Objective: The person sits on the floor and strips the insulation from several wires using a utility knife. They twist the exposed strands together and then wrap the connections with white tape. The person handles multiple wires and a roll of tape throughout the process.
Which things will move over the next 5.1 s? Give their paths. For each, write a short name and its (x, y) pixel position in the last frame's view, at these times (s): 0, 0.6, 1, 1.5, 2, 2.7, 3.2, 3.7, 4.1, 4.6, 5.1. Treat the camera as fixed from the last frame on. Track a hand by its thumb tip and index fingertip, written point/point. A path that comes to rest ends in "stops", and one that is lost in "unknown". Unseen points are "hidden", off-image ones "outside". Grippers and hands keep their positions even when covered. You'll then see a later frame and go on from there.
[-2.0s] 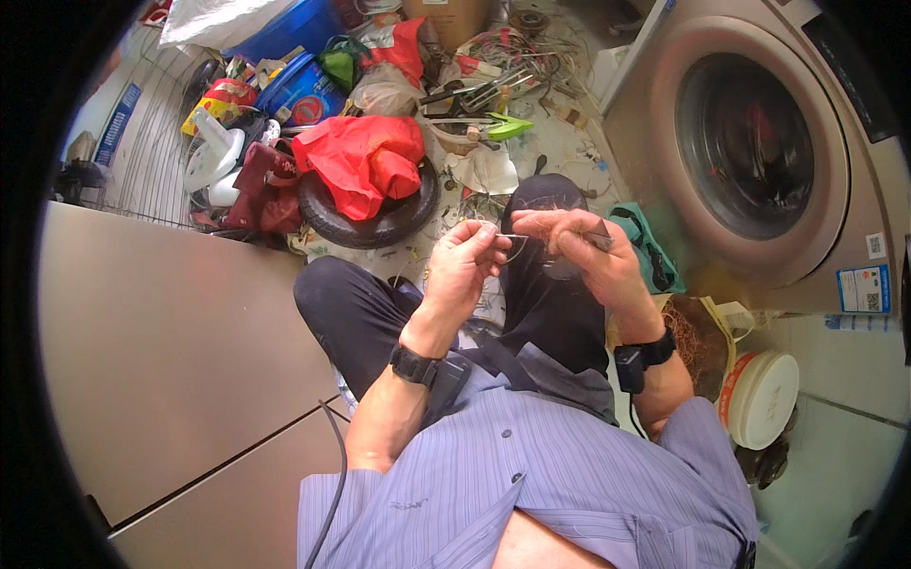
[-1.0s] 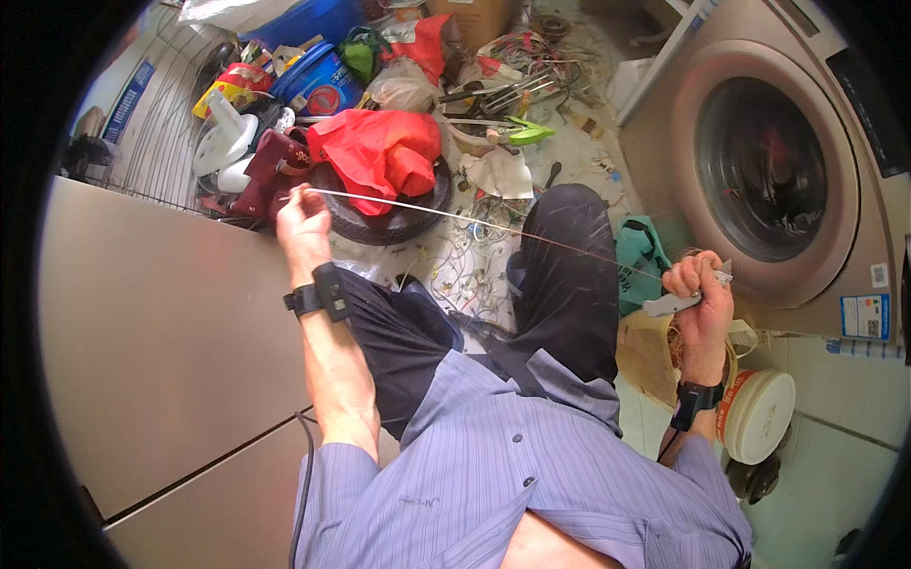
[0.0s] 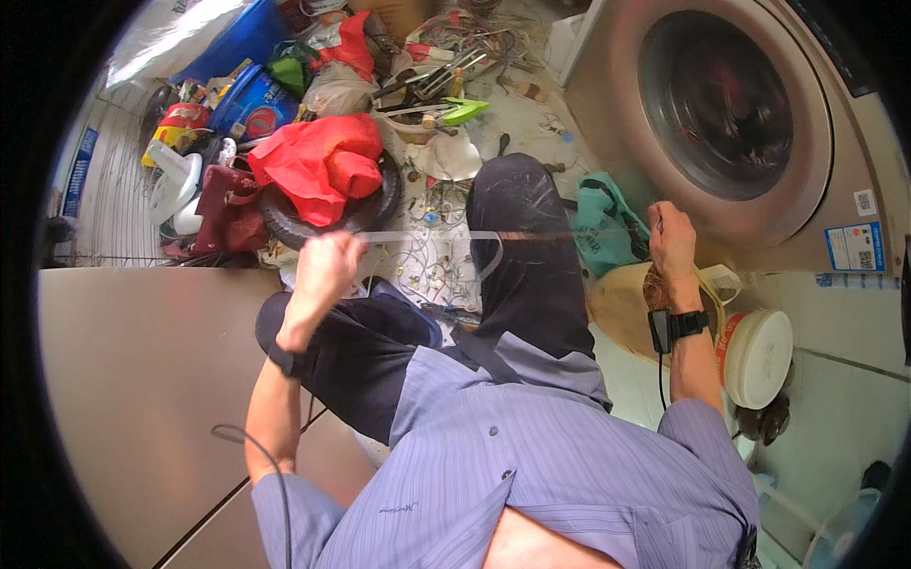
gray utility knife: (659, 225) (624, 183) (545, 201) (553, 215) (653, 207) (640, 173) (562, 190) (578, 183) (623, 180) (718, 227) (690, 325)
long white insulated wire: (441, 235) (451, 203) (439, 218) (472, 224) (409, 199) (389, 166) (376, 159) (496, 214) (476, 221) (301, 228) hidden
bare copper wire strands: (584, 233) (560, 168) (503, 217) (524, 209) (597, 189) (560, 152) (526, 174) (568, 148) (600, 177) (697, 228) (674, 234)
left hand: (366, 242)/(349, 254) (372, 147)/(392, 177) (370, 143)/(392, 172) (447, 232)/(450, 227) (290, 228)/(290, 225) (271, 200)/(279, 203) (229, 171)/(237, 169) (462, 263)/(452, 266) (391, 265)/(384, 275) (253, 240)/(264, 250) (295, 371)/(297, 351)
right hand: (652, 213)/(656, 213) (640, 143)/(628, 146) (519, 214)/(530, 203) (561, 211)/(558, 208) (648, 204)/(645, 197) (686, 128)/(677, 126) (562, 189)/(563, 187) (592, 129)/(578, 133) (634, 134)/(629, 138) (703, 217)/(695, 215) (695, 291)/(681, 279)

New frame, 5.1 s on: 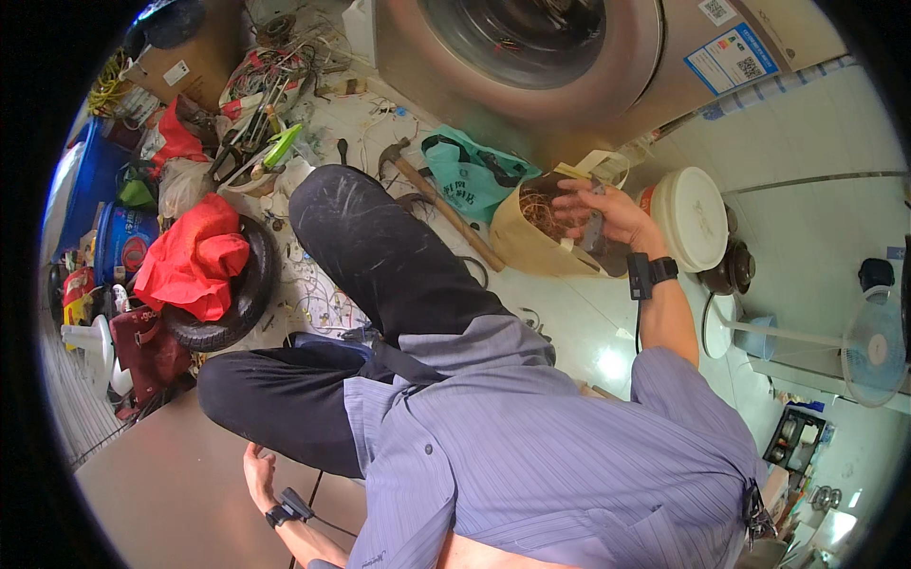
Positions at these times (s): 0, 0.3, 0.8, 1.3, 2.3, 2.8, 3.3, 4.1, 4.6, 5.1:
gray utility knife: (594, 225) (584, 210) (484, 200) (441, 171) (415, 201) (352, 190) (526, 130) (392, 188) (369, 96) (384, 90)
bare copper wire strands: (519, 146) (502, 159) (470, 183) (480, 189) (502, 201) hidden hidden hidden hidden hidden
left hand: (273, 458)/(265, 439) (192, 404)/(185, 392) (473, 233)/(462, 209) (463, 196)/(441, 183) (453, 227)/(454, 199) (374, 204)/(376, 198) (464, 320)/(457, 289) (238, 211)/(233, 202) (324, 315)/(325, 319) (371, 325)/(370, 326)
right hand: (581, 189)/(563, 185) (588, 167)/(561, 162) (509, 151)/(467, 155) (516, 150)/(443, 162) (518, 208)/(520, 195) (634, 187)/(632, 177) (505, 134)/(491, 140) (380, 205)/(373, 201) (353, 119)/(352, 113) (368, 113)/(369, 105)

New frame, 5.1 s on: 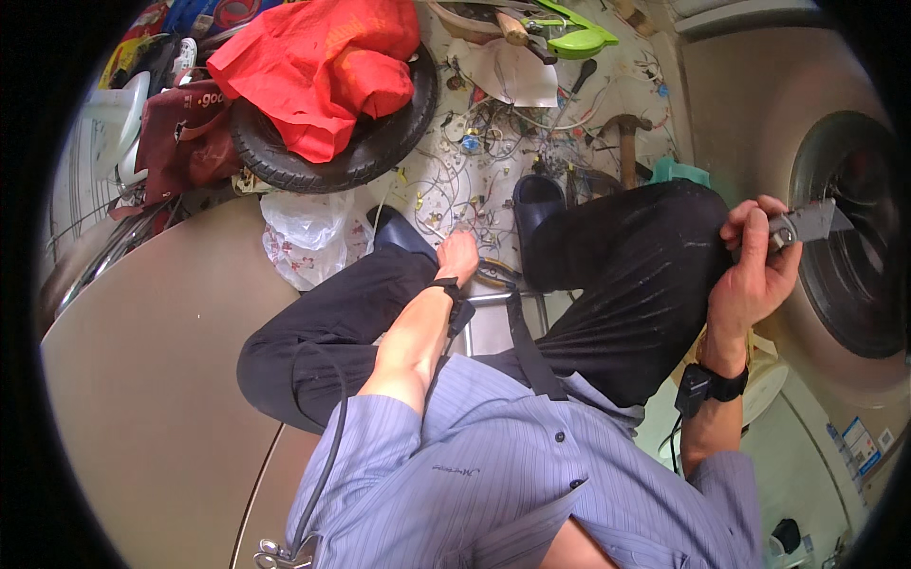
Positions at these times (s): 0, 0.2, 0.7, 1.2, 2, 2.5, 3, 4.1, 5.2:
gray utility knife: (791, 229) (793, 229) (794, 233) (785, 219) (761, 203) (769, 182) (654, 54) (642, 10) hidden
short blue wire scrap: hidden hidden hidden (442, 202) (248, 345) hidden hidden hidden hidden
left hand: (469, 247)/(465, 245) (460, 224)/(457, 224) (450, 223)/(445, 217) (446, 201)/(449, 204) (255, 370)/(259, 375) (215, 299)/(200, 276) (435, 201)/(422, 212) (432, 163)/(424, 176) (467, 228)/(458, 231)
right hand: (757, 210)/(760, 198) (761, 212)/(762, 200) (762, 217)/(762, 205) (751, 206)/(755, 193) (724, 201)/(728, 189) (800, 140)/(754, 126) outside/(600, 9) (630, 24)/(596, 25) (634, 43)/(622, 52)

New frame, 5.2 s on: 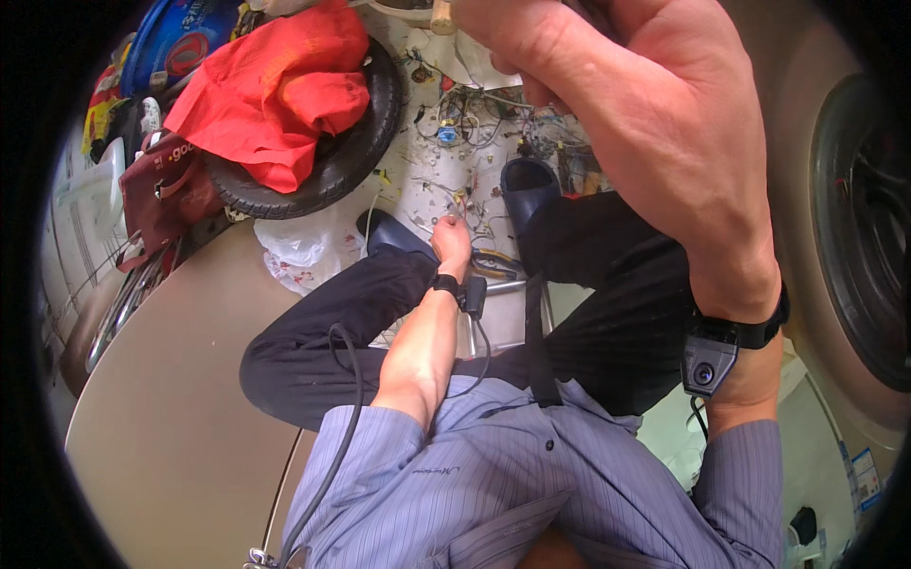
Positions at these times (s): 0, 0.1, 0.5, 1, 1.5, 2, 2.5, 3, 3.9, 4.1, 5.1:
gray utility knife: hidden hidden (513, 15) outside (472, 9) (441, 24) (442, 13) (444, 2) (373, 30) (384, 40) (389, 74)
short red wire scrap: hidden hidden hidden hidden hidden hidden hidden hidden (476, 209) (477, 206) (424, 233)
left hand: (464, 218)/(456, 221) (474, 222)/(462, 222) (484, 214)/(481, 212) (459, 197)/(456, 195) (253, 242)/(254, 232) (277, 389)/(264, 378) (432, 168)/(427, 167) (467, 223)/(460, 222) (472, 207)/(472, 207) (476, 206)/(477, 199) (383, 179)/(389, 149)
right hand: (477, 21)/(485, 36) (472, 28)/(480, 41) (459, 62)/(479, 59) (453, 6)/(465, 9) (409, 2)/(439, 9) (377, 43)/(415, 42) (417, 35)/(447, 47) (399, 19)/(398, 19) (371, 78)/(385, 54) (371, 86)/(391, 67) (378, 137)/(394, 139)

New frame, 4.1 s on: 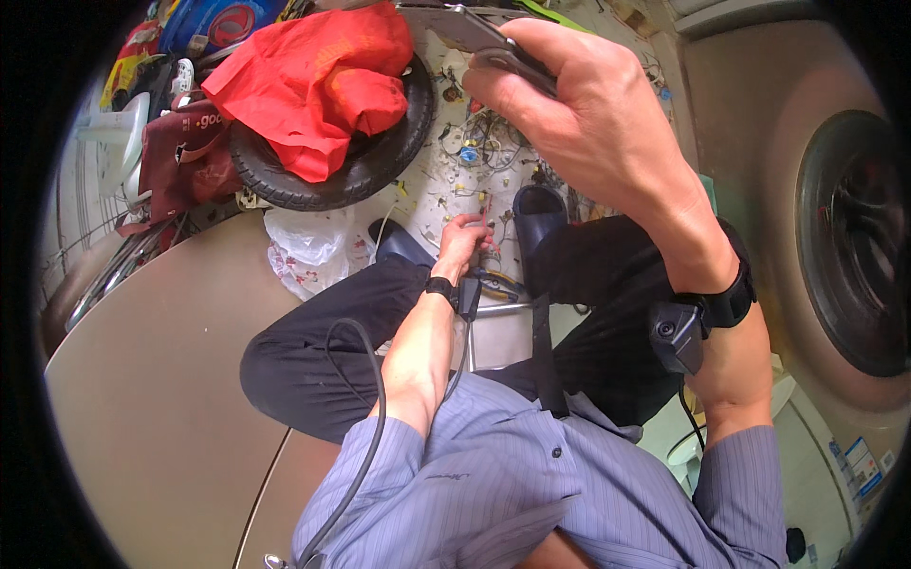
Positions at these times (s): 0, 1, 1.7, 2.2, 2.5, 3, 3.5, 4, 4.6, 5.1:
gray utility knife: (495, 46) (488, 75) (519, 59) (592, 12) (624, 6) (712, 38) (644, 17) (720, 25) (702, 26) (568, 28)
stained white paper sheet: (499, 87) (499, 87) (499, 87) (499, 87) (499, 87) (499, 87) (499, 87) (512, 85) (484, 100) (507, 84)
left hand: (485, 228)/(485, 222) (458, 167)/(464, 143) (256, 365)/(251, 335) (253, 377)/(236, 362) (275, 197)/(270, 173) (454, 169)/(444, 158) (493, 158)/(493, 152) (478, 95)/(470, 93) (467, 123)/(465, 133) (465, 110)/(457, 129)
right hand: (481, 79)/(490, 70) (468, 127)/(473, 134) (455, 70)/(452, 94) (522, 34)/(522, 65) outside/(536, 24) (703, 1)/(619, 13) (604, 14)/(559, 38) (693, 12)/(645, 9) (656, 8)/(619, 14) (528, 84)/(575, 47)

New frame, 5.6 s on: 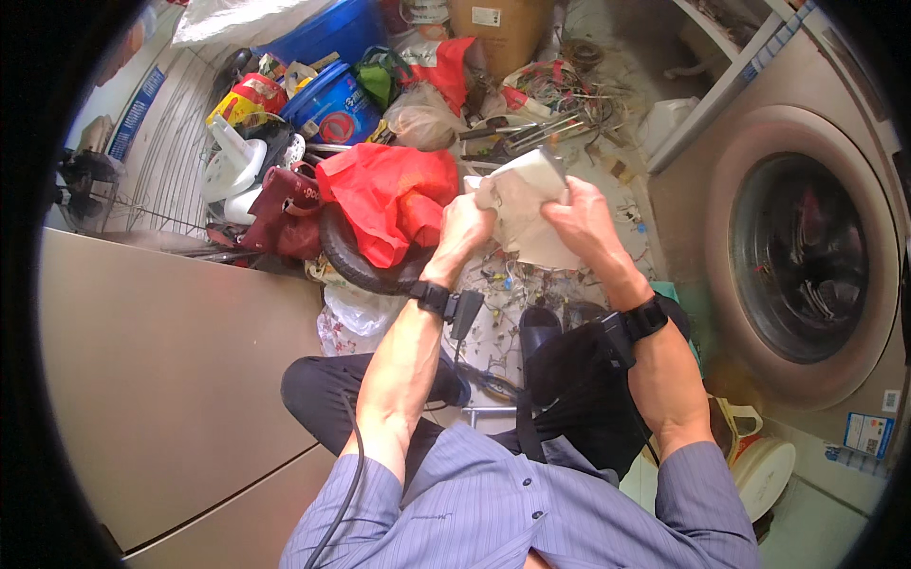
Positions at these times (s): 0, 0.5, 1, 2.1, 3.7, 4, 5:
gray utility knife: (558, 178) (609, 165) (613, 163) (599, 162) (546, 156) (541, 158) (493, 210)
stained white paper sheet: (524, 211) (530, 185) (536, 186) (514, 178) (484, 184) (465, 194) (453, 267)
short black wire scrap: hidden (468, 186) (472, 187) (448, 162) (429, 165) (397, 158) (347, 157)
left hand: (489, 212)/(487, 203) (468, 203)/(473, 182) (466, 198)/(467, 182) (429, 173)/(439, 170) (416, 164)/(412, 164) (415, 169)/(416, 158) (365, 154)/(363, 151)
right hand: (547, 201)/(546, 194) (580, 187)/(575, 174) (586, 188)/(581, 178) (572, 189)/(564, 181) (516, 182)/(509, 169) (518, 179)/(508, 170) (494, 241)/(496, 230)

